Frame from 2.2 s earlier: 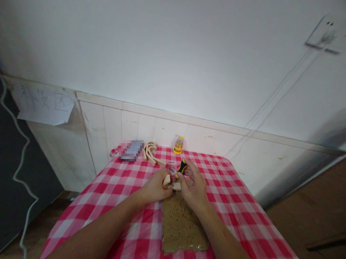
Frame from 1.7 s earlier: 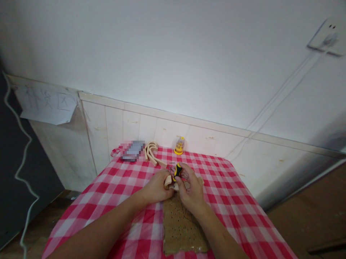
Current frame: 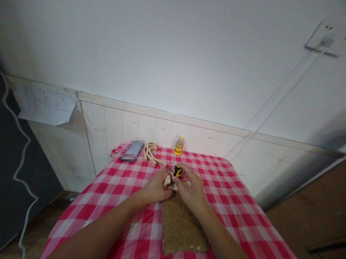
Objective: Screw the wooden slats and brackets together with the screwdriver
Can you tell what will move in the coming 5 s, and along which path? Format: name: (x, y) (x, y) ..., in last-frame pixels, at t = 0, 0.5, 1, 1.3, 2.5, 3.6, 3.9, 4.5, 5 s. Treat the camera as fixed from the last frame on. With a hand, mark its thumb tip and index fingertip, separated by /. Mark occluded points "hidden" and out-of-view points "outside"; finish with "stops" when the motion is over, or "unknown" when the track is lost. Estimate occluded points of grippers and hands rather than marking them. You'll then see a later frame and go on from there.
black and yellow screwdriver: (177, 173) (178, 173) (189, 170) stops
right hand: (176, 176)/(177, 164) (176, 175)/(177, 163) (188, 170)/(192, 158) (186, 171)/(189, 158) stops

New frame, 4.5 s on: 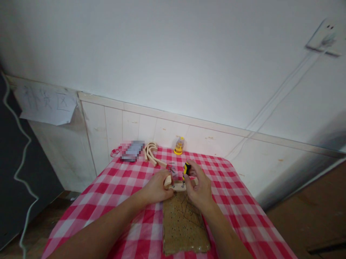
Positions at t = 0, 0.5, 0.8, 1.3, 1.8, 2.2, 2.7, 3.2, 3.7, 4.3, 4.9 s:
black and yellow screwdriver: (186, 172) (187, 171) (188, 171) (188, 171) (187, 171) (188, 171) (187, 172) (179, 172) (176, 171) (178, 172) (190, 170)
right hand: (186, 173)/(187, 161) (186, 173)/(187, 160) (185, 172)/(187, 159) (185, 172)/(187, 159) (187, 173)/(187, 160) (187, 173)/(187, 160) (186, 173)/(188, 161) (179, 176)/(181, 162) (177, 176)/(176, 161) (176, 175)/(179, 162) (188, 170)/(193, 158)

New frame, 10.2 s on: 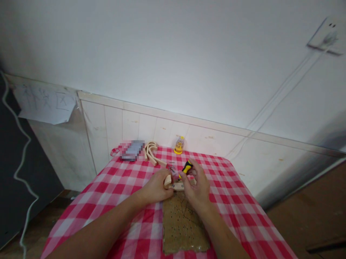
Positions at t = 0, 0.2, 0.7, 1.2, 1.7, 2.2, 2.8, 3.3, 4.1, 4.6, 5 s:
black and yellow screwdriver: (185, 170) (180, 171) (175, 171) (176, 170) (177, 169) (177, 170) (178, 171) (176, 172) stops
right hand: (182, 171)/(189, 158) (178, 173)/(182, 158) (176, 175)/(174, 160) (176, 174)/(176, 158) (175, 173)/(178, 159) (178, 174)/(179, 160) (178, 175)/(179, 160) (175, 174)/(174, 162) (177, 178)/(174, 163) stops

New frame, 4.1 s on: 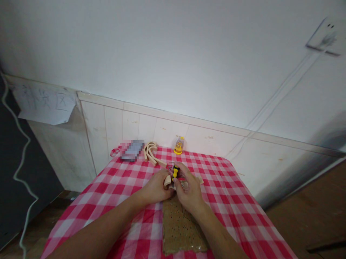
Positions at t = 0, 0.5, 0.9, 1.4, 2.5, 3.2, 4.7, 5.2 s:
black and yellow screwdriver: (175, 174) (175, 174) (175, 174) (176, 174) (176, 174) (176, 174) (190, 169) (191, 168)
right hand: (177, 179)/(174, 163) (176, 178)/(173, 163) (175, 178)/(173, 163) (175, 178)/(172, 163) (177, 178)/(174, 162) (175, 177)/(174, 162) (187, 171)/(191, 157) (189, 170)/(192, 155)

